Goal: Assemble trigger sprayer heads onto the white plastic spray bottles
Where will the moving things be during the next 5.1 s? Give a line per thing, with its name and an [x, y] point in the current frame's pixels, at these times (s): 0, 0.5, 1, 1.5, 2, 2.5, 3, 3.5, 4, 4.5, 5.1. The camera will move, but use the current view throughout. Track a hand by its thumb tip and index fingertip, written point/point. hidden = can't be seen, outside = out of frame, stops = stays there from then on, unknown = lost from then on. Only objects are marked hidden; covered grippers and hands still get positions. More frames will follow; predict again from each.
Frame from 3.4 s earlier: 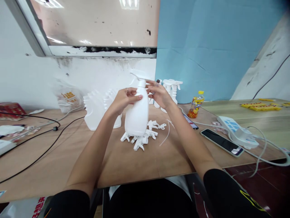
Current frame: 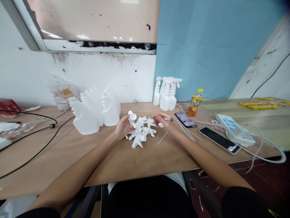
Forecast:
white plastic spray bottle: [157, 97] [157, 97] [157, 97] [157, 97] [157, 97] [157, 97] [152, 100] [146, 105] [137, 114] [135, 121] [128, 116]
white trigger sprayer head: [159, 80] [159, 80] [159, 80] [159, 80] [159, 80] [159, 80] [151, 79] [142, 79] [140, 74] [142, 79] [137, 80]
small metal screwdriver: [165, 119] [154, 128] [157, 124] [152, 131] [170, 114] [171, 105] [165, 99] [157, 92] [161, 90] [153, 86] [147, 93]
left hand: [135, 115]/[137, 120] [139, 116]/[137, 120] [141, 118]/[138, 124] [139, 115]/[140, 124] [138, 118]/[137, 123] [139, 120]/[140, 121] [138, 118]/[139, 121] [142, 104]/[139, 100] [146, 100]/[142, 91] [144, 98]/[145, 97] [140, 99]/[138, 95]
right hand: [160, 115]/[156, 120] [152, 129]/[147, 126] [156, 123]/[152, 125] [150, 132]/[144, 125] [168, 113]/[165, 117] [170, 103]/[167, 103] unknown

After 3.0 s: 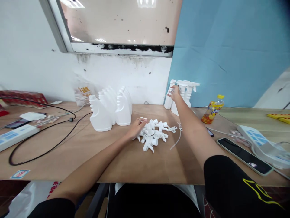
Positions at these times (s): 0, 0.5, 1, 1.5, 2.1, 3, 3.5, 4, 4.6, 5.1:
white plastic spray bottle: [167, 103] [162, 107] [154, 115] [153, 123] [145, 116] [123, 115] [119, 116] stops
white trigger sprayer head: [169, 81] [160, 80] [162, 75] [164, 80] [159, 82] [212, 62] [194, 108] [187, 110] [180, 112] [179, 114]
small metal screwdriver: [180, 102] [172, 94] [179, 93] [172, 88] [165, 95] [199, 82] [198, 112] [189, 114] [184, 116] [183, 117]
thin plastic dip tube: hidden hidden hidden hidden hidden [185, 84] [197, 134] [192, 132] [189, 136] [189, 137]
left hand: [150, 120]/[150, 122] [156, 105]/[153, 101] [163, 102]/[158, 93] [162, 100]/[161, 99] [157, 101]/[154, 96] [131, 104]/[131, 92] [122, 106]/[121, 98] unknown

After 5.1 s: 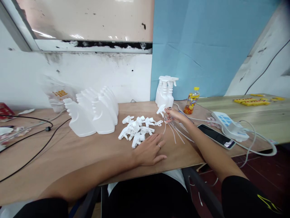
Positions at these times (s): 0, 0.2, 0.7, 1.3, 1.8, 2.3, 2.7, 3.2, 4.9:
white trigger sprayer head: [161, 109] [161, 110] [157, 110] [162, 104] [150, 115] [130, 117] [129, 117] [132, 121] hidden
small metal screwdriver: [168, 111] [167, 112] [164, 112] [171, 111] [161, 118] [157, 118] [153, 124] [156, 119] [169, 112]
thin plastic dip tube: [172, 130] [173, 130] [170, 130] [171, 129] [168, 135] stops
left hand: [171, 160]/[170, 143] [174, 158]/[169, 142] [174, 157]/[169, 143] [176, 152]/[173, 138] [143, 122]/[142, 117] [133, 117]/[135, 119] [135, 115]/[134, 118] [139, 118]/[136, 122] unknown
right hand: [166, 110]/[169, 112] [166, 111]/[168, 112] [163, 111]/[165, 113] [170, 102]/[169, 108] [158, 110]/[160, 119] [160, 109]/[155, 119] [152, 125]/[147, 123] [155, 121]/[152, 123] [168, 115]/[168, 121]

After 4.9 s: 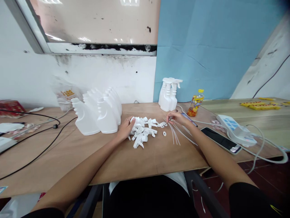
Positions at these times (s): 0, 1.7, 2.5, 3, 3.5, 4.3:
white plastic spray bottle: [165, 102] [165, 102] [165, 102] [165, 102] [165, 102] [159, 109]
white trigger sprayer head: hidden hidden hidden hidden [167, 81] [146, 83]
small metal screwdriver: [172, 114] [168, 117] [173, 113] [171, 115] [173, 107] [163, 95]
right hand: [171, 116]/[170, 123] [166, 117]/[165, 121] [171, 113]/[170, 120] [169, 115]/[170, 123] [177, 98]/[174, 99] [170, 78]/[159, 75]

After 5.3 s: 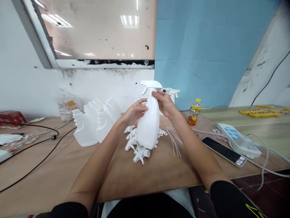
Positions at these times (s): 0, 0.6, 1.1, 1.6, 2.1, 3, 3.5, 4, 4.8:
white plastic spray bottle: [104, 129] [104, 129] [104, 129] [104, 129] [107, 129] [113, 120] stops
white plastic spray bottle: [148, 125] [87, 138] [83, 134] [84, 131] [84, 132] [96, 123] stops
white trigger sprayer head: [151, 86] [176, 93] [175, 106] [172, 109] [171, 111] [170, 110] [169, 113] [169, 113] [175, 115]
small metal screwdriver: [162, 93] [180, 105] [178, 116] [176, 118] [175, 119] [174, 120] [173, 121] [173, 122] [179, 118]
thin plastic dip tube: hidden [167, 120] [165, 134] [165, 137] [166, 139] [166, 140] [166, 141] [167, 141] [173, 142]
left hand: [152, 108]/[154, 101] [88, 128]/[81, 119] [82, 127]/[72, 120] [100, 150]/[101, 138] [108, 150]/[107, 139] [116, 140]/[116, 130] [118, 137]/[117, 127] [118, 138]/[116, 136] [118, 136]/[117, 135]
right hand: [157, 92]/[154, 94] [182, 96]/[176, 98] [180, 110]/[177, 112] [178, 112]/[175, 114] [177, 113]/[175, 115] [176, 115]/[174, 117] [174, 116]/[172, 117] [174, 117]/[175, 118] [177, 116]/[178, 118]

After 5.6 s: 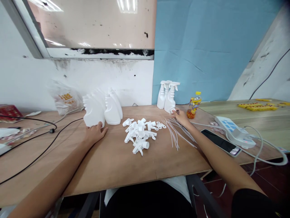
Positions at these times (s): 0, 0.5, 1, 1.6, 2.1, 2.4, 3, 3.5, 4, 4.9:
white trigger sprayer head: [173, 111] [174, 110] [173, 110] [152, 111] [132, 117] [133, 119] [132, 122] [131, 122] [132, 120] [135, 121]
small metal screwdriver: [176, 113] [177, 112] [176, 113] [162, 113] [161, 120] [157, 123] [156, 131] [153, 132] [153, 132] [157, 132]
left hand: [110, 128]/[104, 127] [125, 123]/[122, 124] [123, 123]/[121, 124] [141, 120]/[138, 112] [135, 120]/[137, 122] [136, 120]/[137, 125] [139, 121]/[135, 127] [136, 118]/[131, 126] [134, 116]/[132, 125] [137, 118]/[135, 132]
right hand: [176, 111]/[175, 112] [176, 110]/[176, 112] [176, 110]/[175, 112] [160, 112]/[159, 114] [164, 111]/[160, 120] [155, 123]/[151, 120] [154, 133]/[148, 134] [151, 133]/[146, 132] [151, 132]/[146, 130] [155, 133]/[150, 130]

